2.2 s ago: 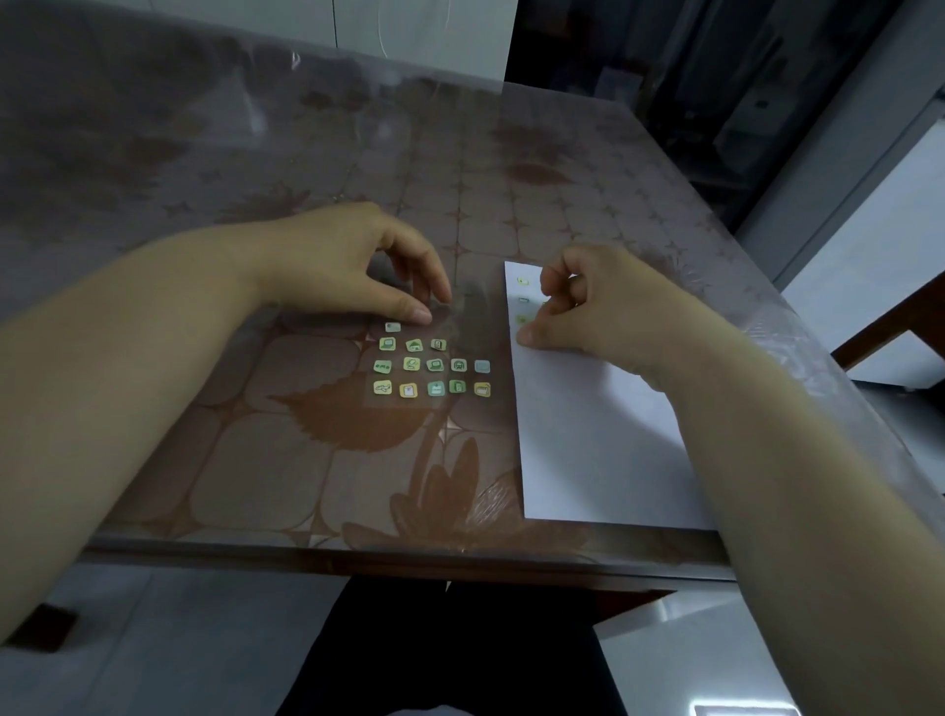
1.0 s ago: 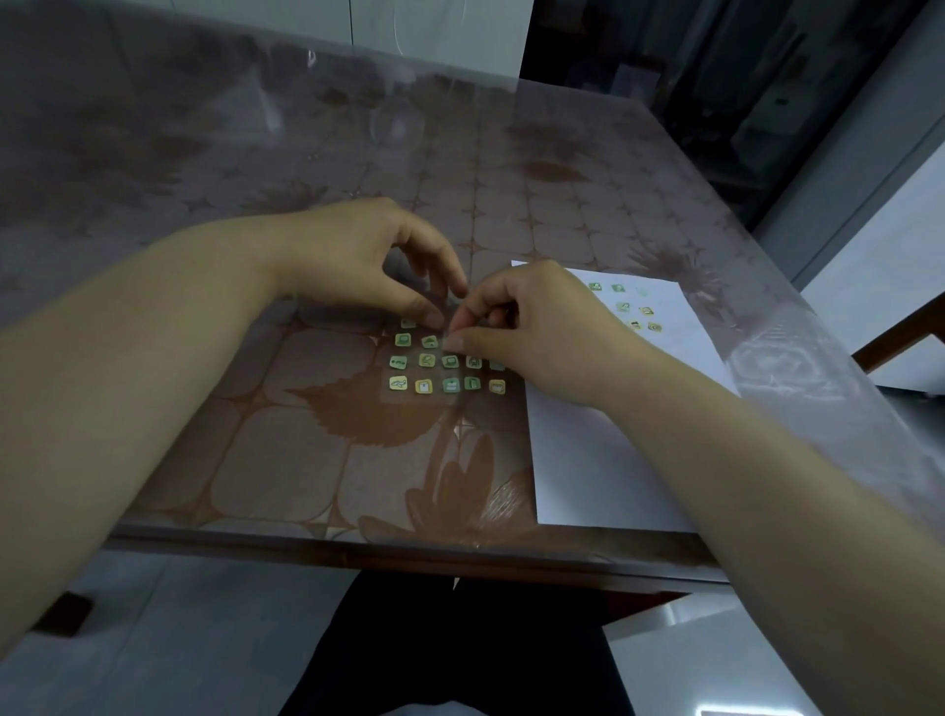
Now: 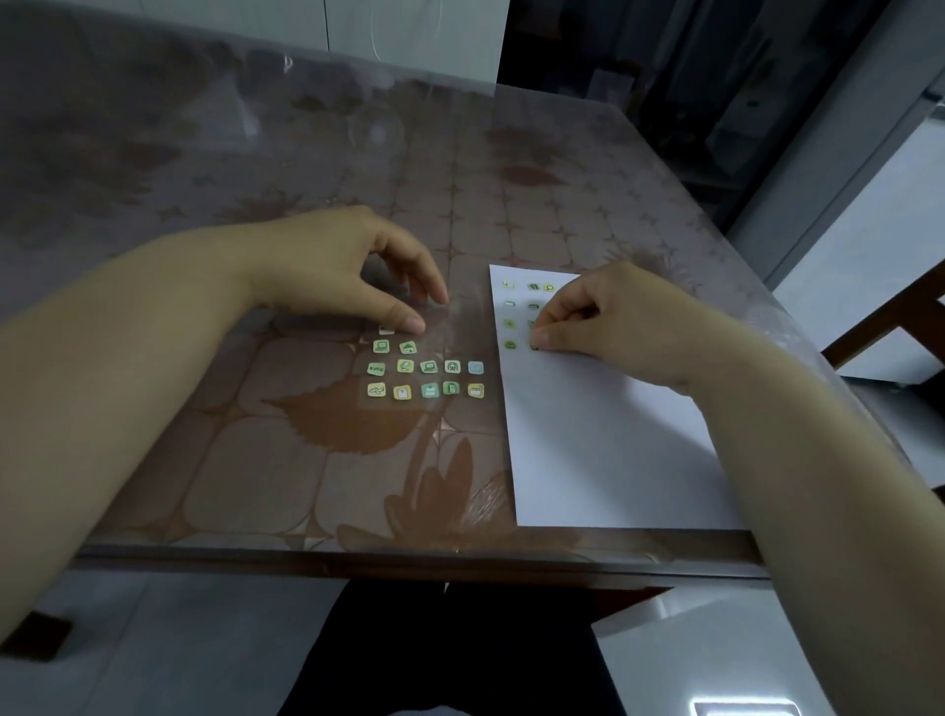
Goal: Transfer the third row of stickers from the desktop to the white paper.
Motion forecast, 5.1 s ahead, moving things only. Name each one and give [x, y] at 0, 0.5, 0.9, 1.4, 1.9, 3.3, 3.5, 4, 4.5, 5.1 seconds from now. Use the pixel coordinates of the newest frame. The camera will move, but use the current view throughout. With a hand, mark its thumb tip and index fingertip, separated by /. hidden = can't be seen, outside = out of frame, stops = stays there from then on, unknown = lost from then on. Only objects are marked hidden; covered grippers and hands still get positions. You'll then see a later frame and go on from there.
green patterned square sticker: [408, 347] [408, 347] [408, 347] [406, 347] [575, 245] [559, 345] stops
pale green square sticker: [385, 331] [385, 331] [385, 331] [385, 331] [385, 331] [385, 331] [385, 331] [385, 331] [387, 330] [598, 341]
left hand: [429, 338]/[454, 307] [429, 336]/[454, 306] [407, 306]/[426, 288] [393, 342]/[407, 316] [401, 337]/[411, 315] [402, 329]/[407, 314] [383, 318]/[407, 300] [382, 313]/[401, 289] stops
right hand: [523, 335]/[532, 345] [519, 338]/[540, 323] [456, 343]/[452, 338] [393, 344]/[403, 341] [559, 234]/[568, 251] [548, 355]/[589, 328] [523, 315]/[565, 298] [381, 314]/[377, 309] [383, 316]/[383, 321] [592, 336]/[589, 346]

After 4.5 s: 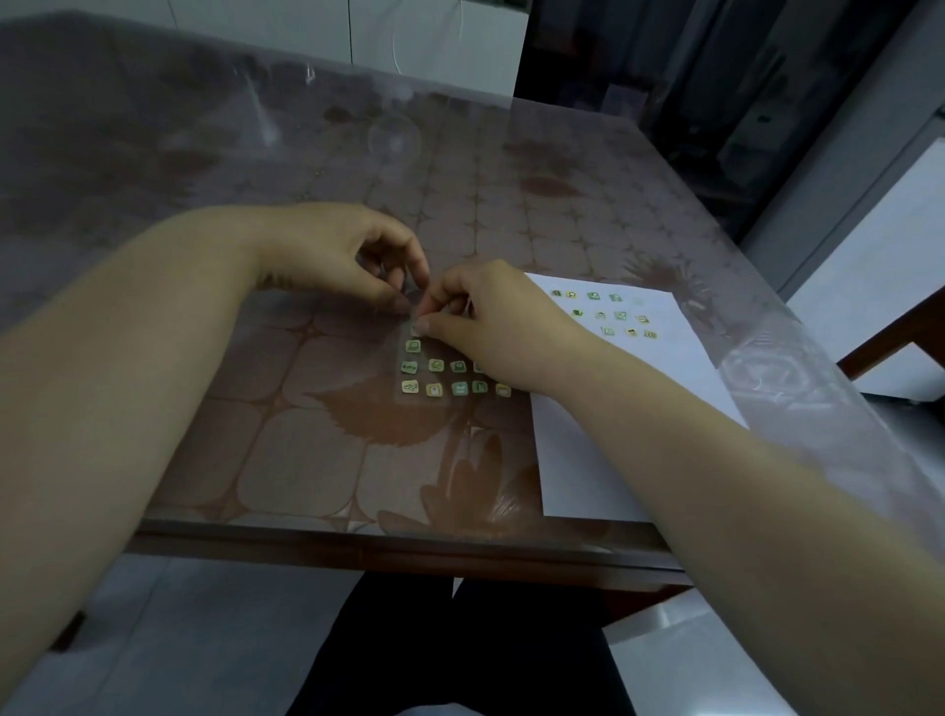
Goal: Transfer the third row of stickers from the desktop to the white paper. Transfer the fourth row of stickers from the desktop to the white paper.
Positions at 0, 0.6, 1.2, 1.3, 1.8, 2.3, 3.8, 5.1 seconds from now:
pale green square sticker: [418, 331] [618, 345] [611, 352] stops
left hand: [414, 313]/[434, 291] [417, 315]/[432, 292] [420, 313]/[434, 291] [418, 316]/[433, 294] [421, 333]/[440, 290] [415, 327]/[441, 291] [421, 325]/[440, 290] [419, 333]/[439, 295]
right hand: [414, 317]/[413, 322] [612, 341]/[609, 350] [597, 353]/[623, 334] [599, 353]/[637, 335] [411, 324]/[412, 322] [405, 335]/[413, 346] [521, 315]/[539, 315] [392, 345]/[422, 349]

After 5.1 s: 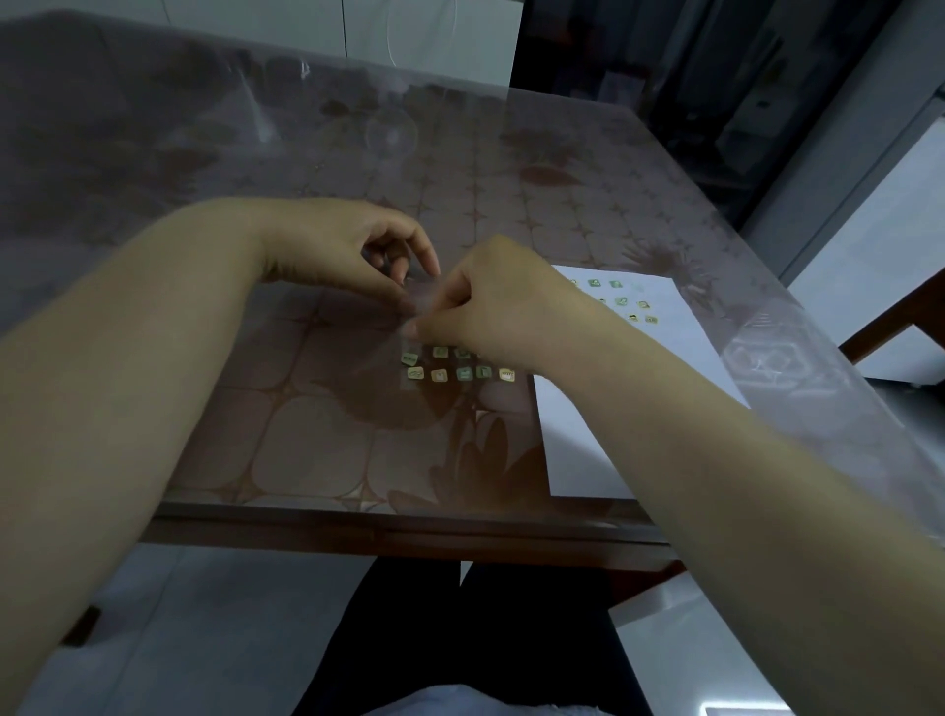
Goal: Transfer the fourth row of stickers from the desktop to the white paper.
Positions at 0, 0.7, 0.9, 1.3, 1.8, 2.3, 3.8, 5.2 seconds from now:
green lettered square sticker: [409, 356] [418, 336] [600, 293] [667, 336] [658, 338] hidden hidden hidden
pale blue square sticker: [505, 353] [505, 353] [505, 353] [505, 353] [505, 353] [505, 353] [544, 358] hidden
left hand: [423, 322]/[442, 284] [418, 320]/[442, 285] [421, 317]/[444, 282] [419, 307]/[443, 279] [417, 308]/[443, 279] [430, 317]/[440, 280] [449, 334]/[471, 277] [447, 337]/[472, 277]
right hand: [397, 333]/[426, 336] [406, 336]/[418, 331] [587, 290]/[600, 294] [660, 330]/[659, 330] [647, 336]/[658, 326] [517, 322]/[523, 321] [533, 340]/[538, 357] [448, 352]/[460, 349]

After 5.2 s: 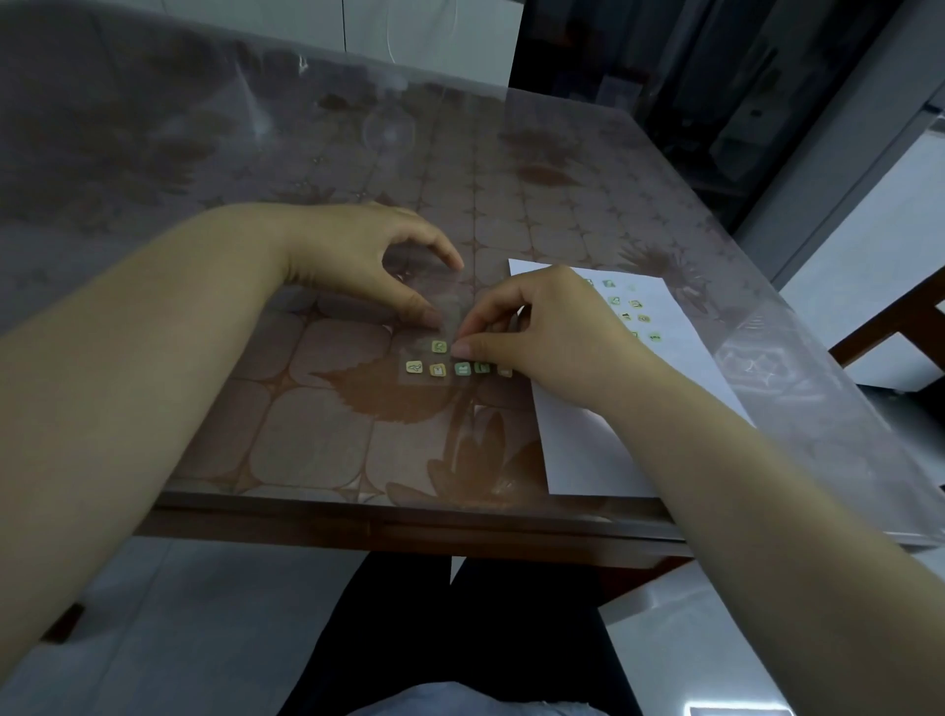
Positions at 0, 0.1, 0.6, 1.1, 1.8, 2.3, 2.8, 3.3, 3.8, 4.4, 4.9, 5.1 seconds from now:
green picture square sticker: [459, 348] [460, 348] [588, 328] [562, 355] stops
square sticker with dark ring: [482, 348] [482, 348] [482, 348] [482, 348] [482, 348] [482, 348] [484, 346] [595, 350] [589, 359] stops
lime square sticker: [439, 347] [439, 347] [439, 347] [439, 347] [439, 347] [439, 347] [439, 347] [439, 347] [439, 347] [439, 347] [435, 347] [550, 315]
left hand: [447, 333]/[471, 274] [447, 330]/[473, 273] [439, 327]/[472, 277] [442, 327]/[471, 274] [446, 332]/[471, 277] [450, 329]/[472, 275] [448, 334]/[472, 276] [441, 326]/[470, 273] [441, 329]/[471, 271] [436, 322]/[468, 270] [434, 315]/[470, 273] [437, 326]/[468, 274]
right hand: [447, 347]/[458, 344] [447, 344]/[457, 345] [574, 322]/[575, 334] [554, 341]/[555, 348] [556, 345]/[571, 346] [484, 331]/[488, 332] [475, 338]/[484, 343] [591, 338]/[590, 348] [577, 346]/[587, 348] [440, 336]/[438, 331] [423, 342]/[423, 344] [538, 309]/[545, 310]

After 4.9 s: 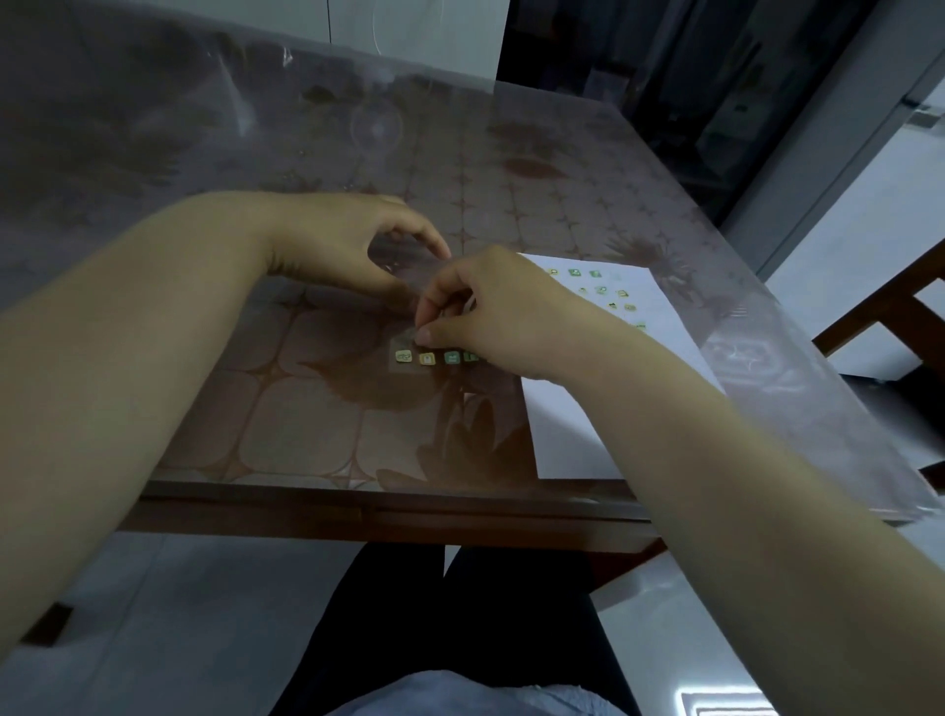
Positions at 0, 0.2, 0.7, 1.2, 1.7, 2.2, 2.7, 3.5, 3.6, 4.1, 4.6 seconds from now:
lime square sticker: [424, 337] [538, 302] [609, 340] [601, 348] hidden hidden hidden [600, 345] stops
yellow-orange square sticker: [492, 358] [492, 358] [492, 358] [492, 358] [492, 358] [492, 358] [491, 359] [634, 345] [633, 345] [626, 347] hidden
left hand: [422, 305]/[459, 263] [425, 315]/[456, 264] [431, 317]/[456, 266] [426, 318]/[456, 266] [430, 317]/[457, 266] [435, 317]/[457, 267] [424, 314]/[459, 262] [438, 319]/[457, 266] [432, 318]/[459, 267] [427, 316]/[458, 265] [422, 316]/[457, 262]
right hand: [412, 331]/[412, 334] [525, 297]/[532, 298] [600, 336]/[601, 337] [590, 353]/[608, 333] [492, 340]/[500, 340] [514, 318]/[519, 337] [478, 353]/[493, 355] [625, 338]/[623, 349] [625, 337]/[624, 347] [615, 349]/[643, 316] [484, 321]/[488, 323]

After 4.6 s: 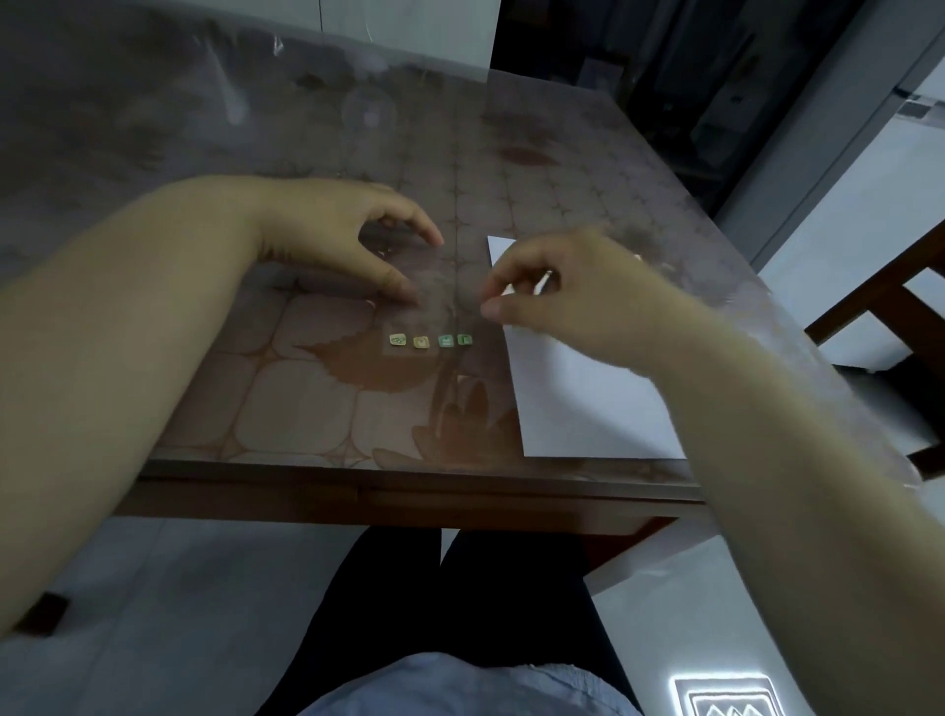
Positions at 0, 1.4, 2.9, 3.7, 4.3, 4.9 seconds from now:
bright green square sticker: [464, 340] [643, 333] [641, 334] [641, 334] [641, 334] hidden
turquoise square sticker: [446, 341] [446, 341] [535, 272] [524, 356] stops
yellow and pink square sticker: [421, 341] [421, 341] [421, 341] [421, 341] [420, 341] [574, 310]
left hand: [417, 300]/[451, 248] [416, 308]/[452, 255] [417, 315]/[453, 258] [416, 315]/[452, 254] [401, 334]/[455, 263] [395, 335]/[455, 266]
right hand: [478, 304]/[482, 306] [628, 327]/[629, 330] [524, 264]/[528, 277] [511, 350]/[530, 353] [416, 330]/[418, 331] [561, 295]/[563, 309]

